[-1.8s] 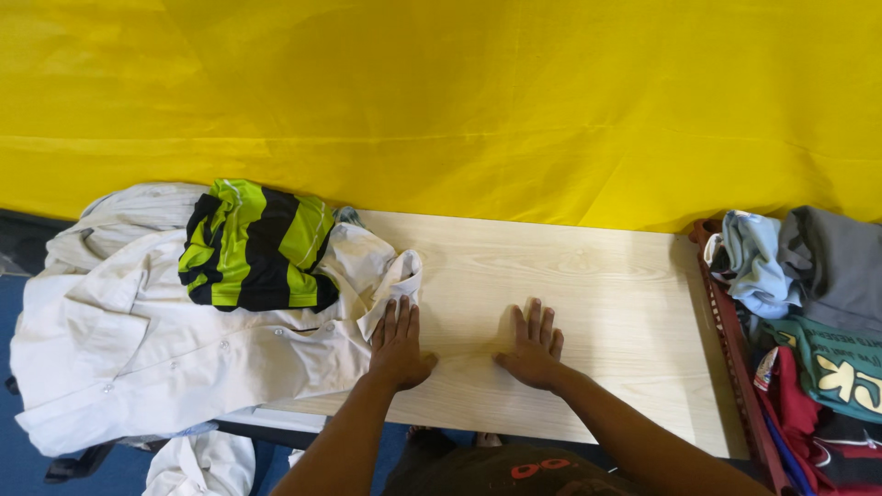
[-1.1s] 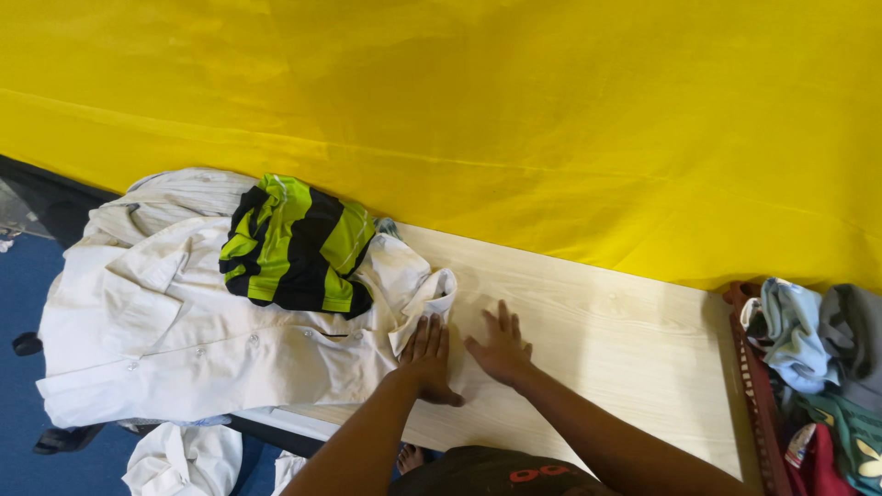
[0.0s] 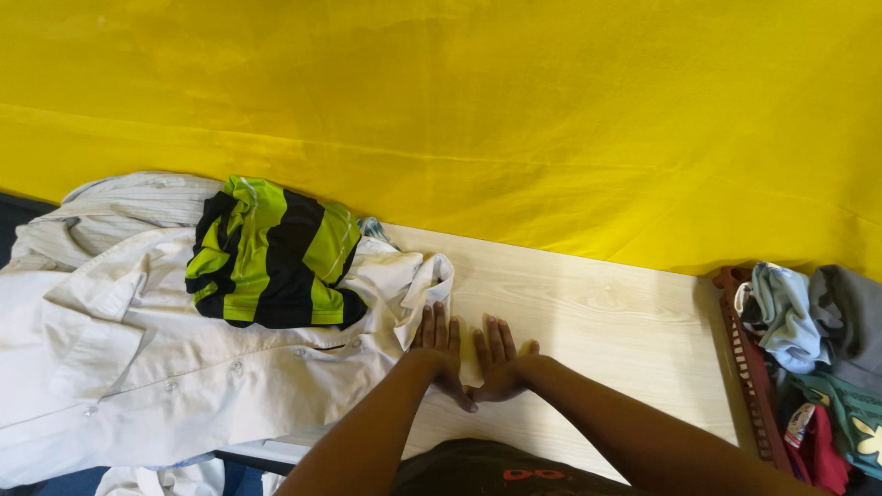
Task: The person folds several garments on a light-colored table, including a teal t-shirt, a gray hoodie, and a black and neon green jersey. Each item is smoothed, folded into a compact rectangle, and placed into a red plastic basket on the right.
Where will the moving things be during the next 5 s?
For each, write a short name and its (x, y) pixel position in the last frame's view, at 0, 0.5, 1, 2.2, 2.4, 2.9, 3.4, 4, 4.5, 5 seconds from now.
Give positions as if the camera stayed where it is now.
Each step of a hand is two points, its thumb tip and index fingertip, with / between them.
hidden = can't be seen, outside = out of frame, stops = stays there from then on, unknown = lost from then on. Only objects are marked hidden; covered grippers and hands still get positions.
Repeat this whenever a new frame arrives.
black and neon green jersey: (273, 256) (273, 256) (271, 252) (376, 289) (380, 290) (487, 333) (492, 336) (499, 338) (487, 337) (472, 327)
left hand: (470, 413)/(450, 316) (468, 409)/(451, 317) (338, 299)/(310, 308) (535, 356)/(535, 348) (473, 314)/(467, 301) (383, 323)/(333, 319) (407, 313)/(394, 287) (428, 345)/(377, 323) (399, 322)/(365, 322) (342, 366)/(320, 361)
right hand: (466, 397)/(480, 337) (463, 400)/(477, 335) (463, 400)/(484, 340) (512, 356)/(502, 350) (527, 337)/(522, 342) (676, 371)/(686, 381) (563, 382)/(579, 355) (550, 395)/(571, 358) (573, 372)/(577, 351) (581, 367)/(591, 335)

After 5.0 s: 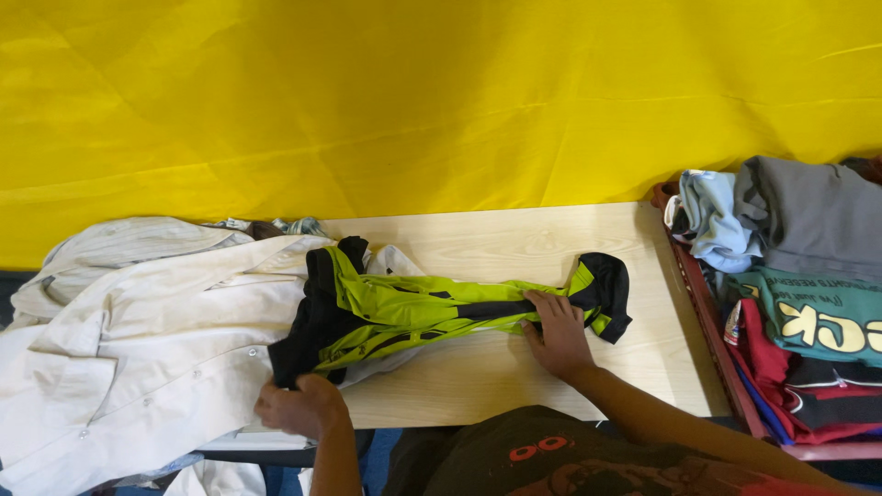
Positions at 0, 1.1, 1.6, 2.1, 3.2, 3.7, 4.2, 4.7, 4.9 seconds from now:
black and neon green jersey: (441, 309) (435, 307) (441, 317) (465, 324) (467, 365) (472, 370) (473, 378) (461, 349) (454, 368)
left hand: (300, 378)/(279, 379) (304, 354)/(307, 346) (291, 361)/(295, 372) (363, 380)/(353, 370) (339, 317)/(338, 312) (370, 355)/(366, 370) (415, 321)/(395, 317) (233, 303)/(251, 284) (211, 332)/(224, 298)
right hand: (524, 325)/(527, 292) (543, 301)/(541, 291) (587, 327)/(579, 313) (608, 310)/(619, 318) (610, 323)/(617, 308) (630, 329)/(622, 313) (633, 355)/(628, 345) (626, 292)/(626, 286) (612, 344)/(618, 324)

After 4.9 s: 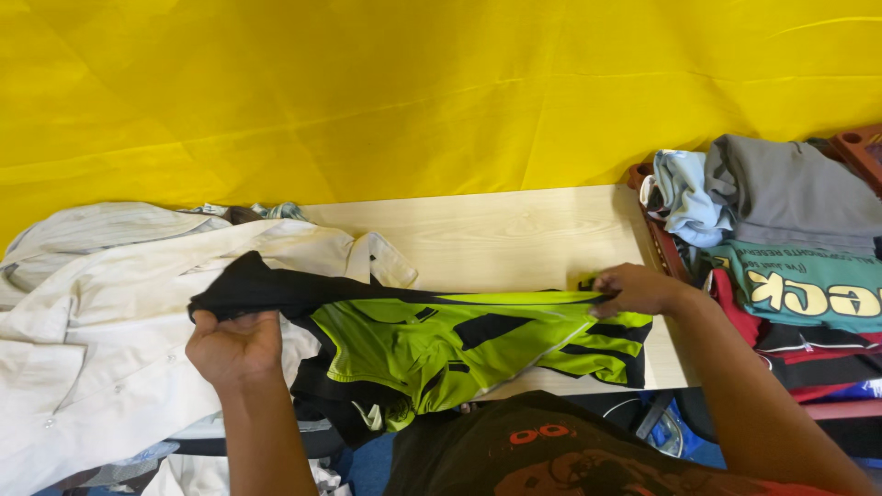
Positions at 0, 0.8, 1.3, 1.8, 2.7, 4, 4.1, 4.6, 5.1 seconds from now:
black and neon green jersey: (441, 340) (443, 312) (455, 230) (464, 309) (530, 326) (519, 326) (520, 327) (511, 305) (508, 339)
left hand: (194, 303)/(206, 270) (243, 228)/(261, 212) (232, 249)/(267, 254) (340, 312)/(315, 310) (444, 346)/(429, 355) (419, 322)/(435, 308) (404, 315)/(423, 298) (409, 326)/(424, 303) (416, 315)/(435, 321)
right hand: (596, 317)/(602, 298) (636, 193)/(608, 201) (643, 262)/(625, 256) (610, 271)/(613, 261) (554, 277)/(571, 277) (532, 284)/(544, 232) (525, 291)/(524, 263) (610, 257)/(605, 251) (516, 242)/(516, 239)

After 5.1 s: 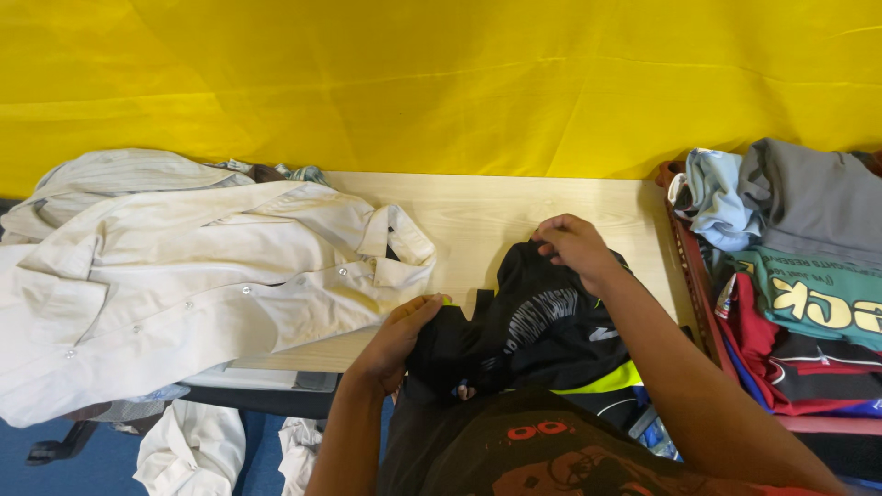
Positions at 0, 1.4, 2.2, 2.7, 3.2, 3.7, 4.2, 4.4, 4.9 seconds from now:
black and neon green jersey: (526, 331) (402, 269) (421, 264) (423, 268) (483, 261) (503, 258) (502, 256) (505, 258) (498, 263)
left hand: (438, 296)/(456, 304) (237, 280)/(222, 274) (316, 268)/(292, 258) (317, 278)/(305, 269) (330, 301)/(301, 294) (382, 338)/(360, 339) (357, 339)/(356, 358) (357, 341)/(358, 357) (349, 372)/(343, 369)
right hand: (545, 233)/(545, 231) (364, 228)/(357, 205) (581, 326)/(617, 311) (536, 309)/(564, 288) (607, 279)/(630, 257) (615, 250)/(637, 232) (628, 331)/(637, 312) (634, 354)/(653, 334) (658, 369)/(654, 344)

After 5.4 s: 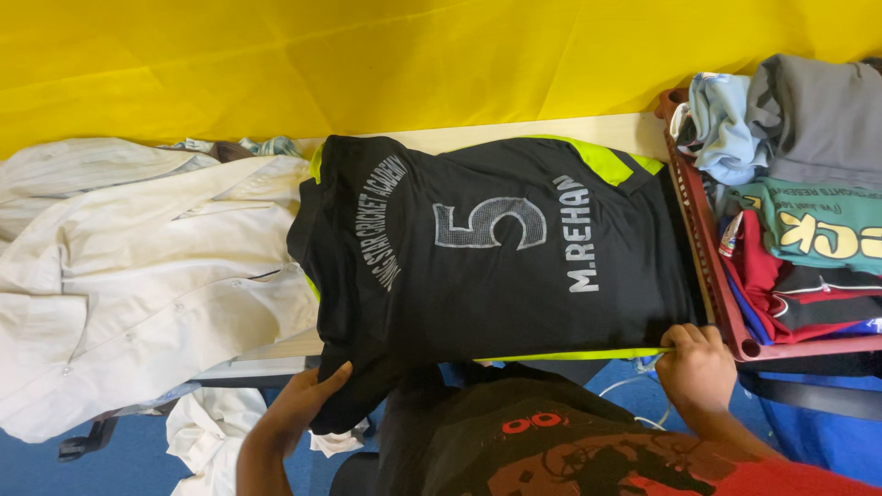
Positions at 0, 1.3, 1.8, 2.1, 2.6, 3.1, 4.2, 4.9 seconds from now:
black and neon green jersey: (489, 248) (484, 229) (482, 233) (482, 230) (485, 234) (478, 239) stops
left hand: (347, 366)/(355, 384) (318, 288)/(310, 292) (327, 317)/(299, 327) (368, 350)/(348, 361) (380, 317)/(385, 324) (319, 237)/(350, 219) (285, 292)/(317, 269) (314, 297)/(319, 282)
right hand: (672, 347)/(665, 343) (595, 276)/(608, 242) (605, 264)/(611, 230) (606, 261)/(613, 229) (609, 257)/(617, 225) (411, 333)/(402, 296) (552, 291)/(537, 280) (586, 225)/(576, 210)

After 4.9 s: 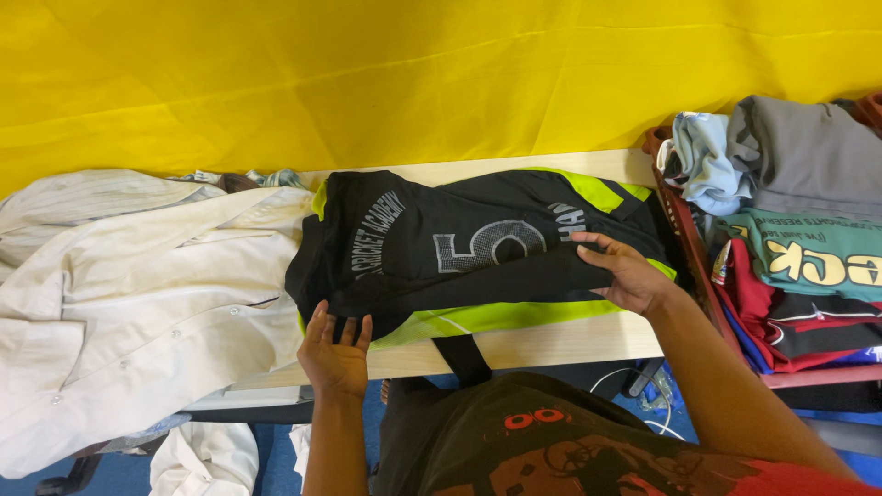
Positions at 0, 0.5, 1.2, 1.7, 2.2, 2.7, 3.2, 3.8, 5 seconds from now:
black and neon green jersey: (480, 256) (479, 258) (480, 258) (465, 276) (469, 280) (475, 283) (474, 283) (472, 275) (459, 298)
left hand: (319, 316)/(324, 302) (353, 328)/(336, 321) (345, 338)/(305, 353) (299, 380)/(291, 387) (383, 319)/(363, 300) (403, 330)/(376, 306) (400, 324)/(375, 308) (352, 220)/(334, 207) (320, 257)/(305, 252)
right hand: (581, 250)/(571, 237) (601, 289)/(589, 270) (546, 282)/(549, 246) (501, 331)/(497, 291) (541, 293)/(552, 259) (556, 297)/(565, 265) (565, 260)/(581, 249) (564, 254)/(579, 245) (589, 234)/(590, 217)

